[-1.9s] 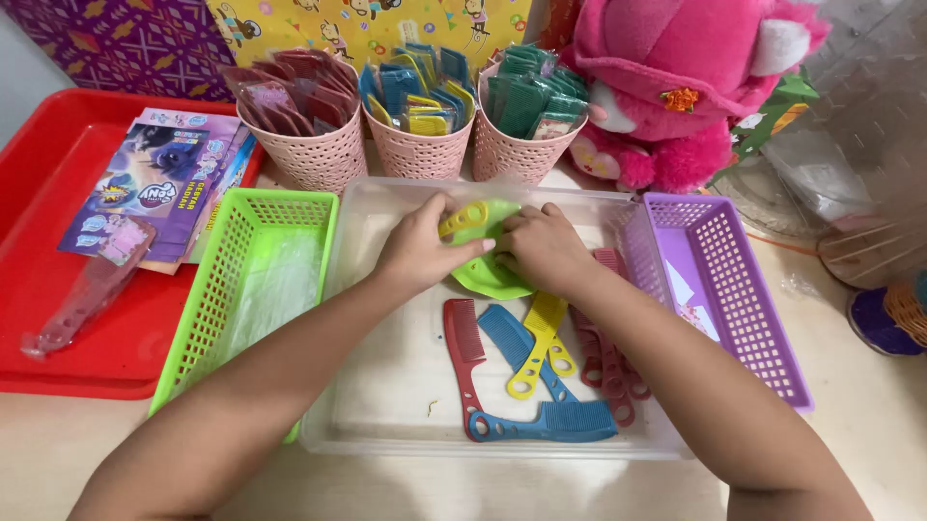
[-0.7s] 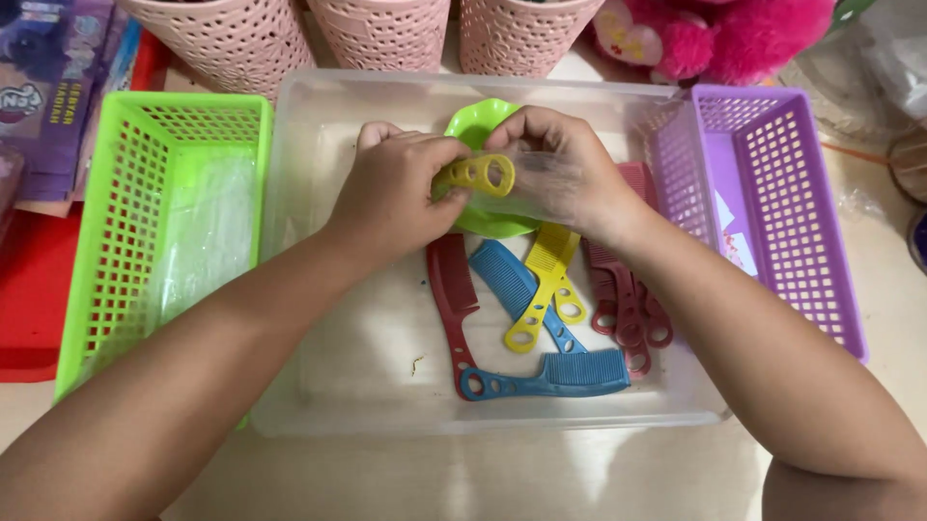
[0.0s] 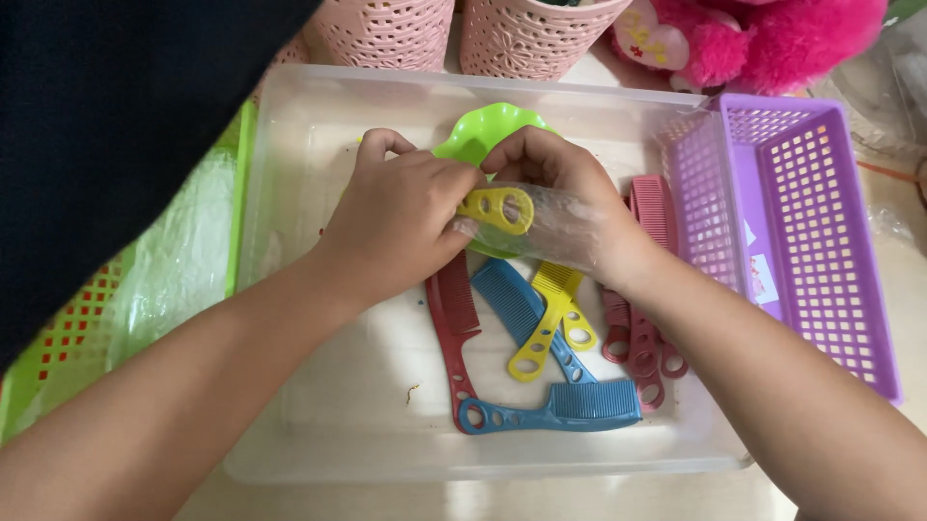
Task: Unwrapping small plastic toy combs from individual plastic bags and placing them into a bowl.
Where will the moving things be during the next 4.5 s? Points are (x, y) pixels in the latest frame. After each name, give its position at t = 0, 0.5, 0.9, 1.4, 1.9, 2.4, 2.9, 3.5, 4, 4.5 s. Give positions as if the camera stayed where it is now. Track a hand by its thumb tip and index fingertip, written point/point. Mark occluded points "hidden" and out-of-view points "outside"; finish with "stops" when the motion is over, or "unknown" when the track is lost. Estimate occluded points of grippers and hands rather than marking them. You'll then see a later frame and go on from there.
yellow comb in clear plastic bag: (481, 204) (481, 201) (484, 201) (466, 171) (458, 130) (456, 144) (463, 151) (469, 180) (469, 183) (458, 153)
left hand: (465, 221)/(466, 196) (471, 217)/(472, 187) (484, 215)/(476, 180) (476, 197)/(464, 187) (482, 153)/(489, 155) (475, 171)/(479, 179) (471, 184)/(487, 192) (477, 202)/(478, 208) (474, 204)/(470, 209) (467, 184)/(478, 194)
right hand: (481, 213)/(484, 172) (478, 203)/(483, 164) (476, 190)/(484, 153) (482, 181)/(497, 180) (508, 161)/(498, 140) (498, 175)/(488, 161) (492, 174)/(487, 168) (495, 199)/(482, 184) (503, 207)/(492, 192) (504, 189)/(498, 175)

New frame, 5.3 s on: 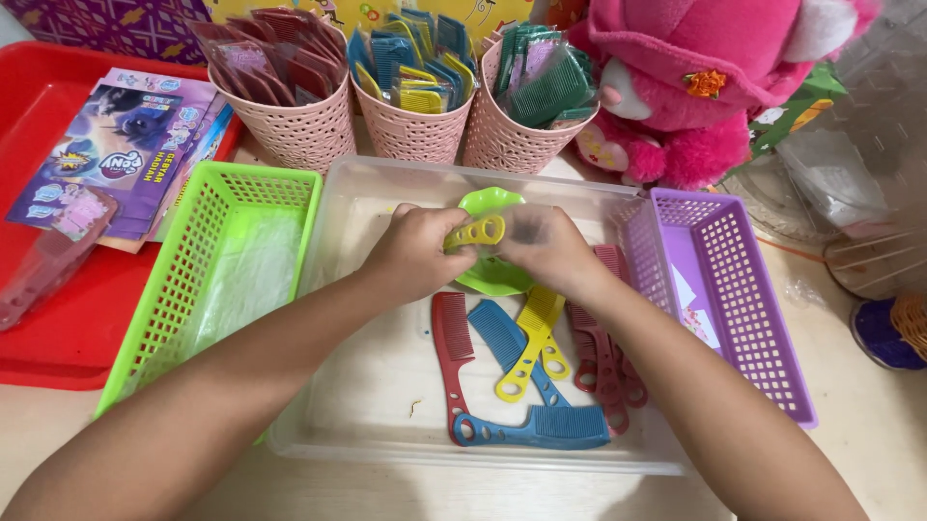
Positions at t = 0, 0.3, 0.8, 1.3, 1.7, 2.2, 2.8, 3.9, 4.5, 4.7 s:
yellow comb in clear plastic bag: (468, 233) (466, 229) (463, 224) (466, 221) (464, 220) (465, 236) (476, 251) (460, 220) (467, 224) (469, 227)
left hand: (468, 245)/(464, 246) (468, 243)/(466, 247) (471, 238)/(474, 244) (471, 241)/(477, 249) (474, 241)/(482, 250) (465, 248)/(480, 234) (465, 255)/(483, 232) (477, 233)/(478, 256) (486, 244)/(487, 265) (481, 252)/(486, 266)
right hand: (480, 245)/(483, 244) (487, 243)/(493, 232) (491, 240)/(484, 227) (484, 240)/(484, 238) (493, 248)/(490, 237) (492, 243)/(485, 235) (494, 239)/(494, 246) (492, 240)/(485, 234) (497, 253)/(493, 245) (495, 259)/(493, 253)

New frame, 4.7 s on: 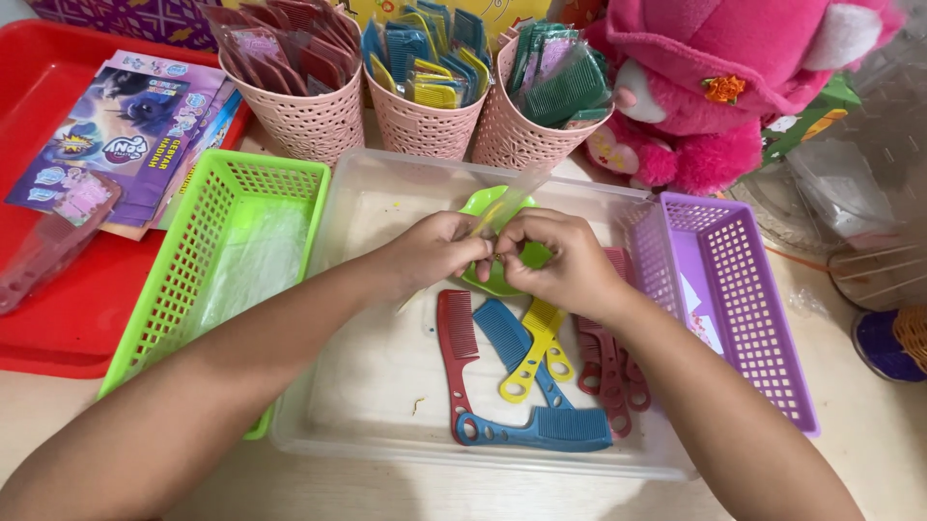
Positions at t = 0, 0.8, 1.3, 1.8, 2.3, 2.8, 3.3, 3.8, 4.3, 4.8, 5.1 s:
yellow comb in clear plastic bag: (479, 226) (482, 232) (488, 244) (472, 210) (475, 229) (486, 248) (490, 269) (491, 282) (483, 237) (461, 224) (470, 215)
left hand: (491, 252)/(496, 267) (490, 242)/(504, 218) (488, 254)/(504, 233) (500, 219)/(500, 242) (488, 234)/(500, 215) (475, 240)/(495, 228) (473, 237)/(493, 236) (499, 231)/(491, 247) (500, 237)/(486, 262) (496, 235)/(505, 245) (494, 240)/(493, 240)
right hand: (505, 259)/(503, 254) (510, 235)/(507, 234) (507, 237)/(510, 235) (517, 228)/(506, 211) (508, 229)/(506, 225) (512, 235)/(507, 236) (513, 239)/(508, 244) (509, 242)/(509, 244) (509, 258)/(505, 245) (514, 239)/(520, 239) (511, 240)/(515, 236)

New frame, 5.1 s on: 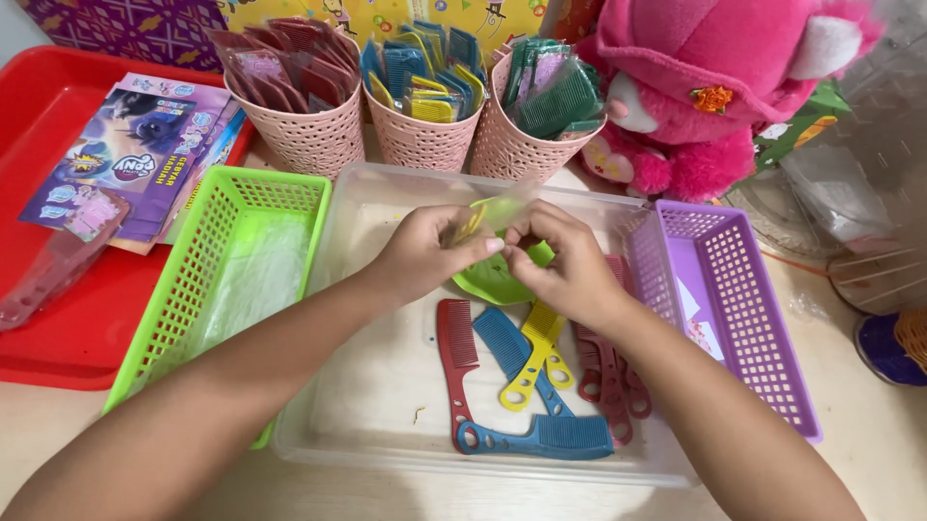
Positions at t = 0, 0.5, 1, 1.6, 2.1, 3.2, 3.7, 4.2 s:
yellow comb in clear plastic bag: (468, 224) (488, 268) (467, 221) (475, 231) (478, 248) (474, 250) (465, 239) (464, 243)
small pink card: hidden hidden hidden hidden hidden (593, 231) (570, 228) (547, 247)
left hand: (491, 249)/(490, 248) (483, 262)/(493, 251) (492, 233)/(485, 247) (505, 250)/(490, 207) (513, 278)/(497, 231) (509, 277)/(497, 215) (496, 256)/(479, 204) (489, 258)/(475, 210)
right hand: (507, 248)/(511, 244) (498, 269)/(507, 260) (500, 255)/(501, 242) (523, 228)/(507, 217) (685, 252)/(684, 243) (594, 243)/(591, 220) (577, 231)/(569, 222) (556, 249)/(551, 236)

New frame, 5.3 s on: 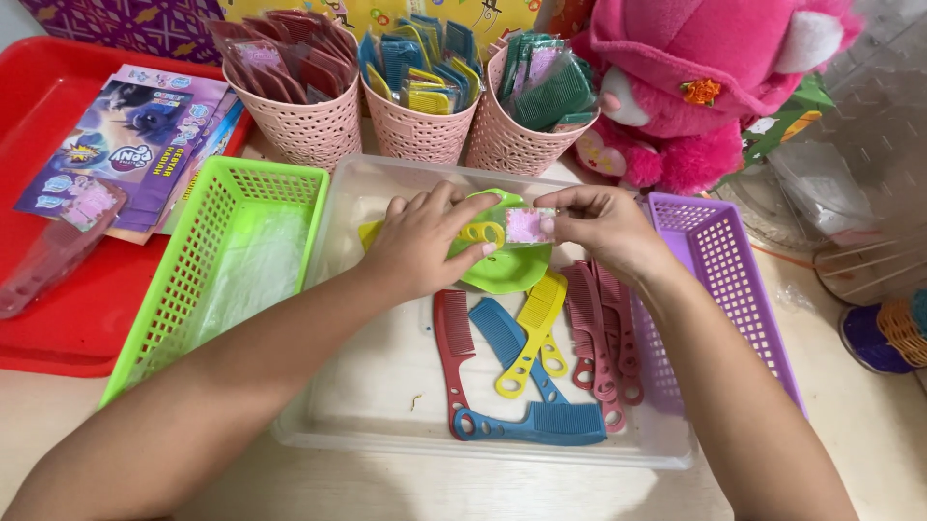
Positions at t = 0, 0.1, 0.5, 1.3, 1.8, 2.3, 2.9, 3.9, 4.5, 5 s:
yellow comb in clear plastic bag: (471, 233) (470, 233) (469, 236) (469, 243) (467, 243) (469, 224) (484, 192) (512, 226) (505, 227) (502, 229)
small pink card: (527, 226) (528, 225) (519, 228) (505, 240) (498, 241) (515, 224) (488, 195) (513, 226) (502, 232) (497, 237)
left hand: (484, 248)/(494, 197) (484, 247)/(491, 198) (486, 248)/(498, 198) (490, 265)/(504, 203) (492, 268)/(508, 203) (470, 249)/(484, 188) (497, 237)/(482, 169) (480, 268)/(504, 184) (489, 263)/(506, 199) (483, 267)/(502, 193)
right hand: (537, 232)/(536, 205) (545, 235)/(542, 203) (538, 239)/(539, 211) (522, 250)/(530, 237) (525, 248)/(522, 241) (554, 213)/(554, 210) (553, 210)/(540, 197) (591, 172)/(573, 181) (575, 187)/(561, 187) (553, 214)/(548, 184)

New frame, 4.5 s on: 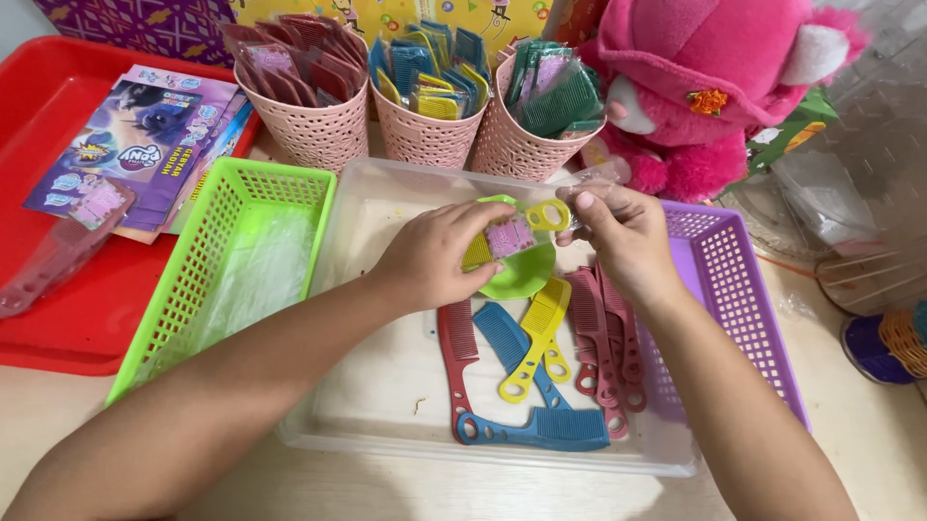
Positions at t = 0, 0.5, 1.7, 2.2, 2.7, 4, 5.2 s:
yellow comb in clear plastic bag: (511, 233) (508, 235) (529, 235) (524, 249) (499, 320) (492, 322) (487, 275)
small pink card: (508, 237) (504, 242) (486, 268) (489, 304) (496, 377) (493, 371) (483, 331)
left hand: (495, 268)/(513, 205) (489, 272)/(510, 199) (496, 287)/(522, 204) (503, 280)/(506, 243) (499, 248)/(496, 249) (498, 254)/(495, 248) (477, 209)/(483, 198)
right hand: (581, 194)/(567, 194) (560, 221)/(555, 190) (548, 232)/(549, 210) (579, 196)/(565, 203) (529, 249)/(515, 247) (524, 259)/(515, 237) (513, 211)/(507, 212)

